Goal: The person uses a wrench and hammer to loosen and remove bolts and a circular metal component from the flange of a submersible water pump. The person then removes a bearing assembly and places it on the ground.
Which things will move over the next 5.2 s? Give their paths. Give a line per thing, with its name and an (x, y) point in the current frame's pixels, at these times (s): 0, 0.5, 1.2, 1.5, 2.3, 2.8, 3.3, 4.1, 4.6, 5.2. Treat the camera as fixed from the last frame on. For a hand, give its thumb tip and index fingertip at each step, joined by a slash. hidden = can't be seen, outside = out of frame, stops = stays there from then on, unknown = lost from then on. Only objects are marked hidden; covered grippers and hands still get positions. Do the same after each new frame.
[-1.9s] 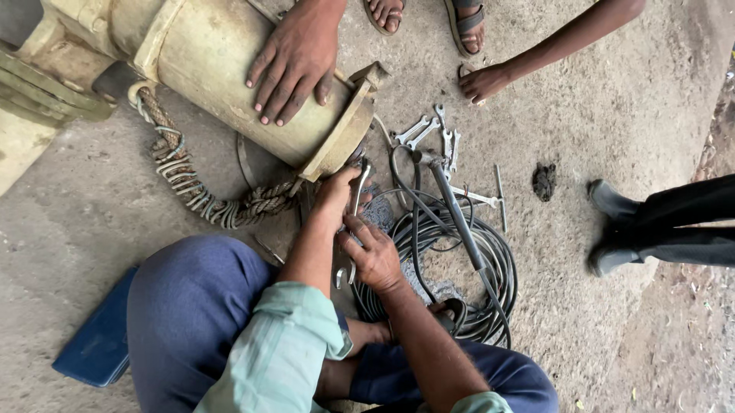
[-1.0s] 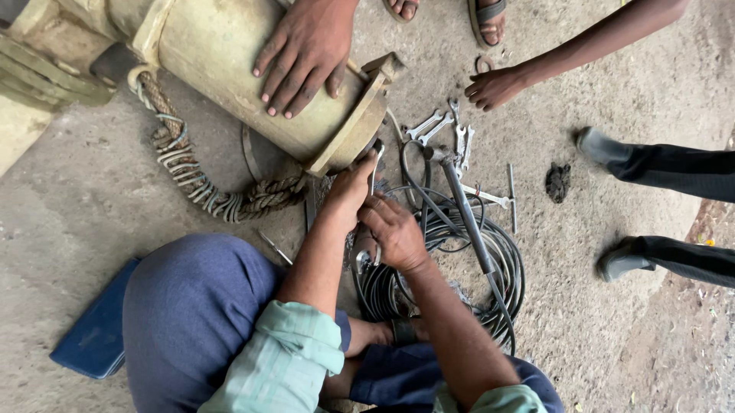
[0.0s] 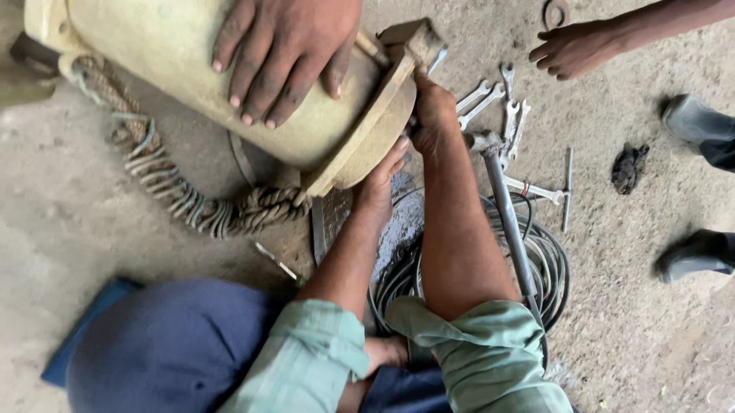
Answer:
large double open-end wrench: (425, 92) (467, 209) (375, 222) (377, 222) (381, 215) (463, 82) (449, 70) (443, 221) (403, 213) (365, 233)
left hand: (400, 144)/(390, 127) (390, 156)/(400, 144) (378, 160)/(398, 167) (371, 159)/(396, 160) (369, 156)/(400, 161) (375, 163)/(395, 156) (407, 134)/(388, 119) (389, 149)/(399, 146) (377, 159)/(393, 156) (384, 196)/(412, 188)
right hand: (422, 62)/(404, 78) (455, 193)/(459, 188) (362, 250)/(363, 220) (360, 256)/(363, 220) (353, 235)/(370, 214) (471, 35)/(472, 53) (435, 37)/(439, 56) (434, 193)/(440, 191) (395, 199)/(406, 192) (357, 233)/(347, 211)

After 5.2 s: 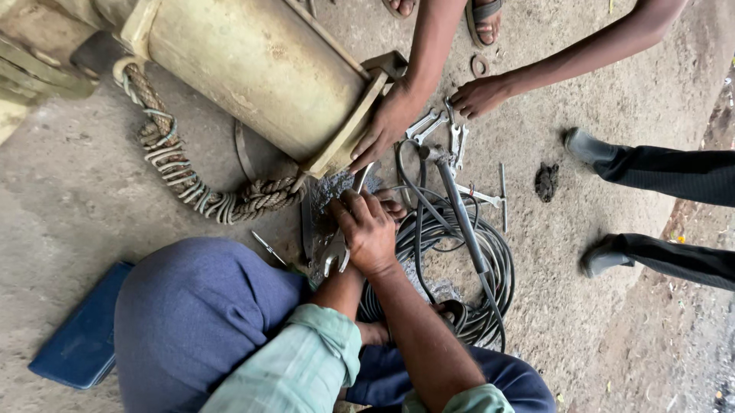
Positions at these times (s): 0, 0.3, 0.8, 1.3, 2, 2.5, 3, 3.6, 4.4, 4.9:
large double open-end wrench: (349, 218) (358, 215) (431, 124) (421, 131) (453, 201) (409, 274) (406, 265) (409, 264) (405, 267) (455, 209)
left hand: (362, 193)/(382, 189) (354, 178)/(385, 176) (363, 173)/(379, 167) (375, 181)/(379, 168) (378, 191)/(377, 179) (353, 175)/(362, 166) (342, 173)/(361, 164) (351, 177)/(362, 167) (395, 222)/(393, 206) (302, 92)/(292, 26)
right hand: (342, 219)/(334, 200) (343, 195)/(351, 189) (426, 98)/(426, 113) (415, 109)/(409, 117) (449, 188)/(449, 186) (398, 263)/(401, 260) (396, 255)/(398, 252) (402, 246)/(395, 241) (396, 245)/(391, 237) (433, 200)/(452, 197)

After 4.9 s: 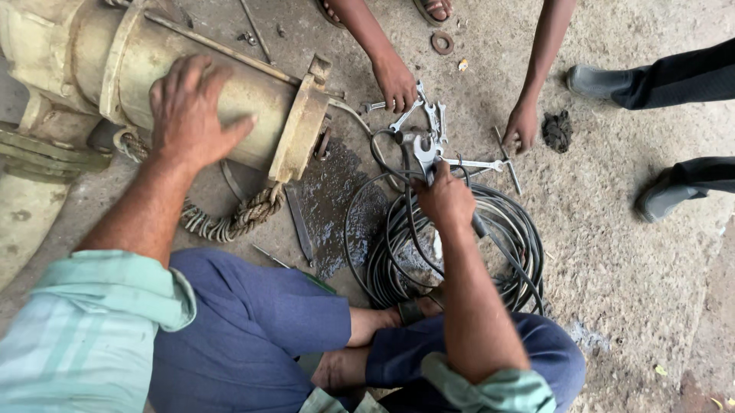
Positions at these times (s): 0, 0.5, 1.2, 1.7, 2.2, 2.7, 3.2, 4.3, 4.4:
large double open-end wrench: (439, 181) (425, 174) stops
left hand: (254, 116)/(231, 66) (259, 134)/(242, 85) (251, 133)/(236, 82) (253, 133)/(236, 83) (252, 133)/(236, 83) stops
right hand: (419, 180)/(440, 172) (344, 130)/(340, 138) (328, 125)/(315, 142) (324, 131)/(320, 134) (314, 155)/(326, 128) (316, 155)/(327, 130) (312, 166)/(334, 124) (308, 158)/(326, 120) (312, 158)/(324, 121)

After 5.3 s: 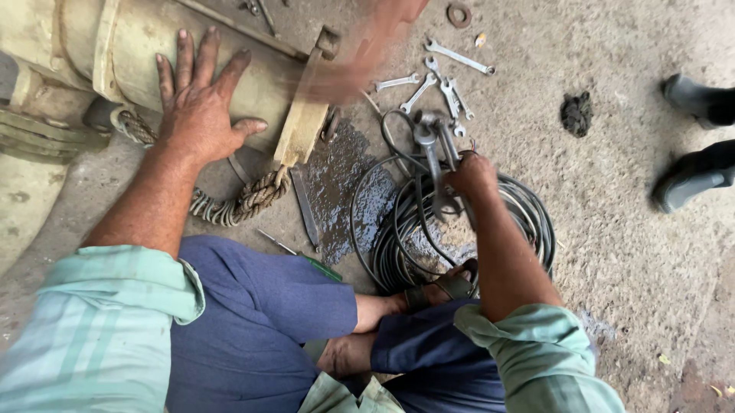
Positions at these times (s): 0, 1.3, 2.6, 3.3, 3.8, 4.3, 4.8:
steel-handled ball-peen hammer: (457, 172) (376, 182) (370, 193) (356, 225) (371, 203) (374, 196) (381, 195)
right hand: (442, 177)/(462, 168) (355, 183)/(368, 177) (348, 197)/(361, 193) (335, 220)/(345, 217) (353, 192)/(360, 192) (353, 191)/(369, 184) (354, 193)/(362, 188)

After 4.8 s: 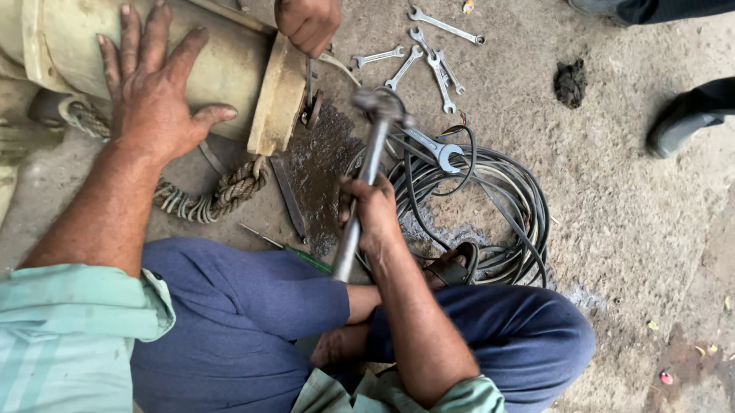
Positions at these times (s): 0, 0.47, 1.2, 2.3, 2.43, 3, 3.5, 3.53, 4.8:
steel-handled ball-peen hammer: (366, 181) (345, 178) (360, 181) (418, 146) stops
right hand: (337, 179)/(346, 173) (326, 176)/(340, 165) (342, 176)/(353, 169) (321, 101)/(319, 96) (314, 102)/(315, 101) (325, 105)/(321, 101) (341, 110)/(341, 102) (336, 116)/(337, 104) (337, 150)/(347, 101)

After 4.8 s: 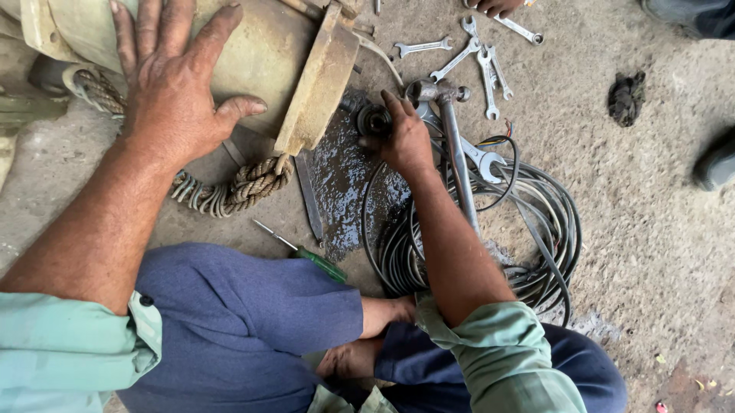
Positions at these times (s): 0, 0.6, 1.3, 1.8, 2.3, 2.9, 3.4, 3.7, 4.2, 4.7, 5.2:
round metal bearing disc: (374, 123) (390, 136) outside outside hidden outside outside outside outside (490, 286) (437, 233)
left hand: (265, 108)/(236, 10) (265, 110)/(238, 10) (315, 148)/(296, 94) (453, 255)/(449, 200) (479, 280)/(509, 282) (499, 323)/(543, 329) (473, 298)/(547, 289) (456, 292)/(511, 258) (396, 209)/(393, 170) (346, 191)/(342, 157) (340, 191)/(336, 159)
right hand: (366, 144)/(383, 91) (367, 140)/(389, 109) (506, 219)/(462, 186) (522, 225)/(464, 208) (517, 284)/(477, 211) (527, 308)/(474, 214) (519, 312)/(457, 208) (494, 283)/(447, 205) (422, 228)/(455, 182) (433, 202)/(454, 157) (490, 77)/(540, 27)

